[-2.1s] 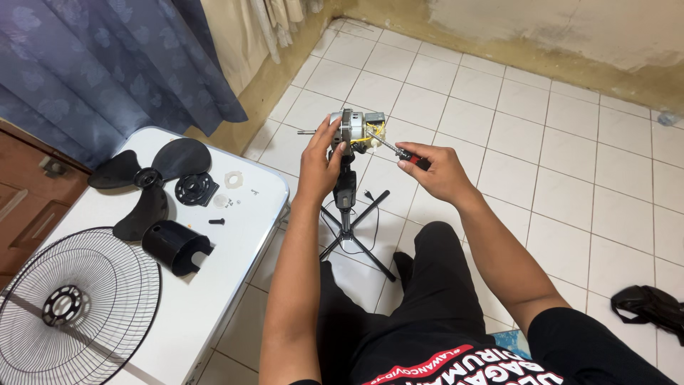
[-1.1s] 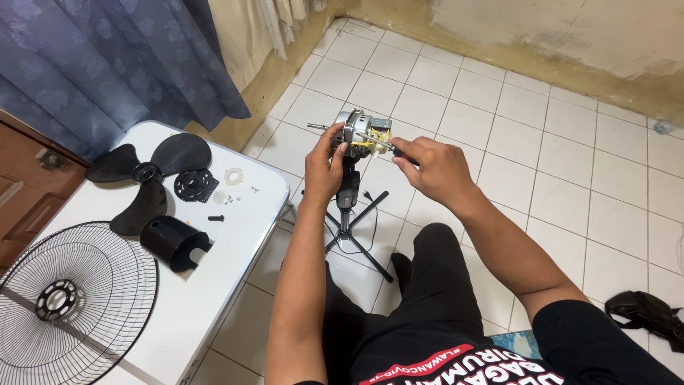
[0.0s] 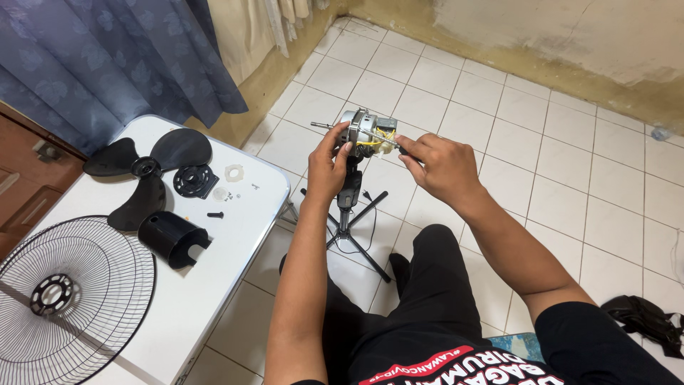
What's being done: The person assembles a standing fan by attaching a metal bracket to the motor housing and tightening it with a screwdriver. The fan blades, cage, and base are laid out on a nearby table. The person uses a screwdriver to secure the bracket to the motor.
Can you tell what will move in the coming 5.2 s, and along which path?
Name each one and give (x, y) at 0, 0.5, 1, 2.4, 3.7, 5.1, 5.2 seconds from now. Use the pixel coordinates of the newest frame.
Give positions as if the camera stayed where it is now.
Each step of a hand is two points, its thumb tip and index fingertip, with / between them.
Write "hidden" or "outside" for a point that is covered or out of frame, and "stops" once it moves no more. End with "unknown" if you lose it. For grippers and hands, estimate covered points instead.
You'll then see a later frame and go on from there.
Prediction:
left hand: (349, 144)/(347, 122) (355, 131)/(349, 125) (355, 129)/(349, 124) (351, 131)/(345, 126) (351, 126)/(347, 117) (351, 131)/(345, 127) (351, 132)/(345, 127)

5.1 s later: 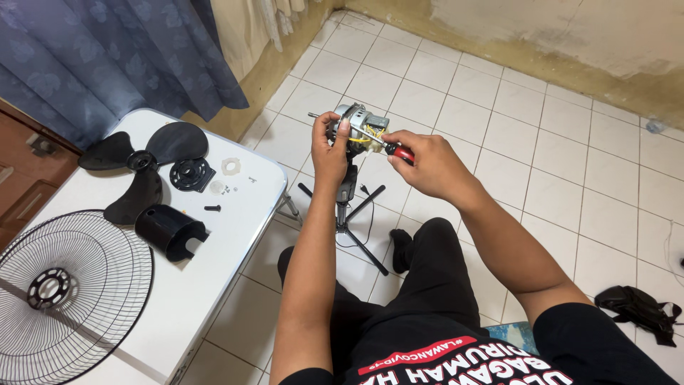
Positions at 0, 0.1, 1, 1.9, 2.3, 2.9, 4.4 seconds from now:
red and black screwdriver: (387, 147) (386, 147) (385, 149) (392, 142) (390, 141) (392, 144) (417, 141)
right hand: (392, 160)/(384, 140) (392, 159)/(383, 137) (388, 160)/(380, 137) (398, 155)/(387, 135) (404, 154)/(386, 138) (393, 155)/(396, 136) (416, 157)/(418, 138)

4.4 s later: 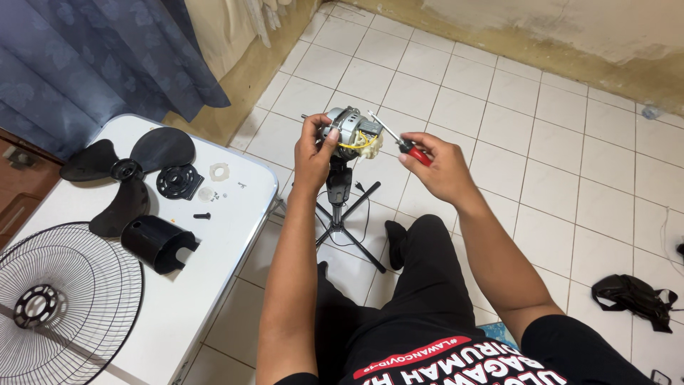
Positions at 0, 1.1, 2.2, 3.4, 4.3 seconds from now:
red and black screwdriver: (402, 141) (373, 137) (390, 158) (384, 158) (384, 159)
left hand: (336, 129)/(330, 122) (346, 121)/(349, 116) stops
right hand: (401, 158)/(403, 138) (369, 149)/(366, 141) (393, 174)/(391, 151) (386, 174)/(386, 150) (383, 177)/(384, 151)

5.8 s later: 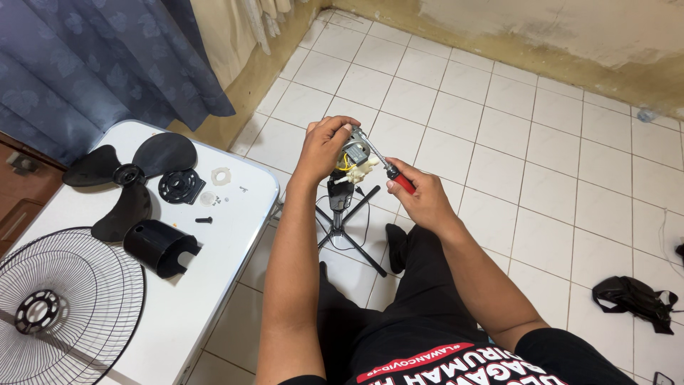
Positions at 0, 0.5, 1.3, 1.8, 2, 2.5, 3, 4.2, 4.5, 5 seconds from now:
red and black screwdriver: (388, 167) (387, 169) (393, 164) (391, 165) (391, 166) (390, 149) stops
right hand: (388, 184)/(386, 159) (385, 185)/(384, 160) (400, 181)/(394, 154) (396, 182)/(391, 154) (394, 180)/(388, 151) (409, 171)/(383, 150) (400, 176)/(395, 146) (400, 170)/(395, 145) stops

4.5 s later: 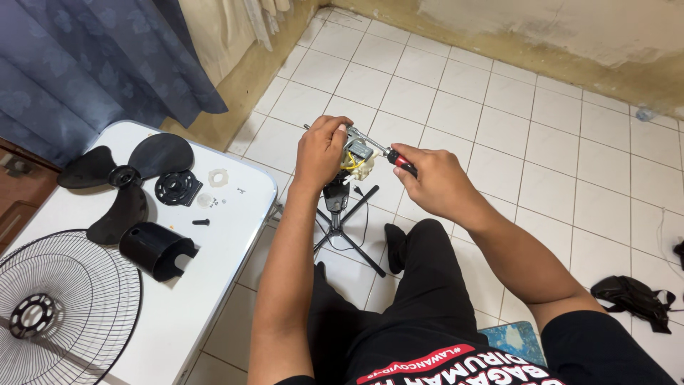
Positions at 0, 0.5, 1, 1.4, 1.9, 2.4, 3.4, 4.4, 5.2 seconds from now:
red and black screwdriver: (388, 153) (389, 154) (387, 157) (394, 155) (385, 142) (379, 136) (387, 161) (386, 167) (381, 168)
left hand: (340, 129)/(349, 124) (342, 127)/(352, 124) (341, 127)/(350, 123) (339, 127)/(349, 124) (338, 128)/(343, 124) (336, 141)/(334, 124) (323, 130)/(335, 122) (325, 132)/(336, 124) (326, 133)/(340, 126)
right hand: (397, 171)/(394, 148) (396, 167)/(391, 144) (390, 167)/(386, 147) (400, 171)/(395, 146) (382, 161)/(383, 138) (373, 158)/(377, 132) (384, 180)/(385, 156) (385, 186)/(383, 166) (379, 186)/(377, 172)

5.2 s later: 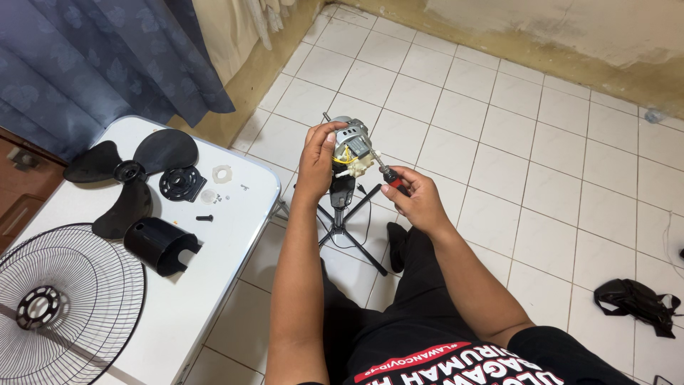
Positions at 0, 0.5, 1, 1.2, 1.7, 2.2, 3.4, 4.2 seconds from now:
red and black screwdriver: (385, 170) (386, 172) (388, 172) (390, 173) (391, 172) (399, 171) (397, 154) (394, 149)
left hand: (331, 134)/(345, 128) (331, 134)/(344, 128) (331, 135)/(345, 128) (331, 135)/(344, 128) (330, 134)/(322, 114) (341, 139)/(341, 126) (333, 141)/(339, 128) (342, 143)/(339, 130)
right hand: (383, 188)/(381, 173) (383, 190)/(381, 177) (386, 189)/(384, 175) (388, 190)/(388, 173) (388, 188)/(388, 170) (398, 188)/(397, 168) (402, 167)/(393, 146) (406, 168)/(402, 146)

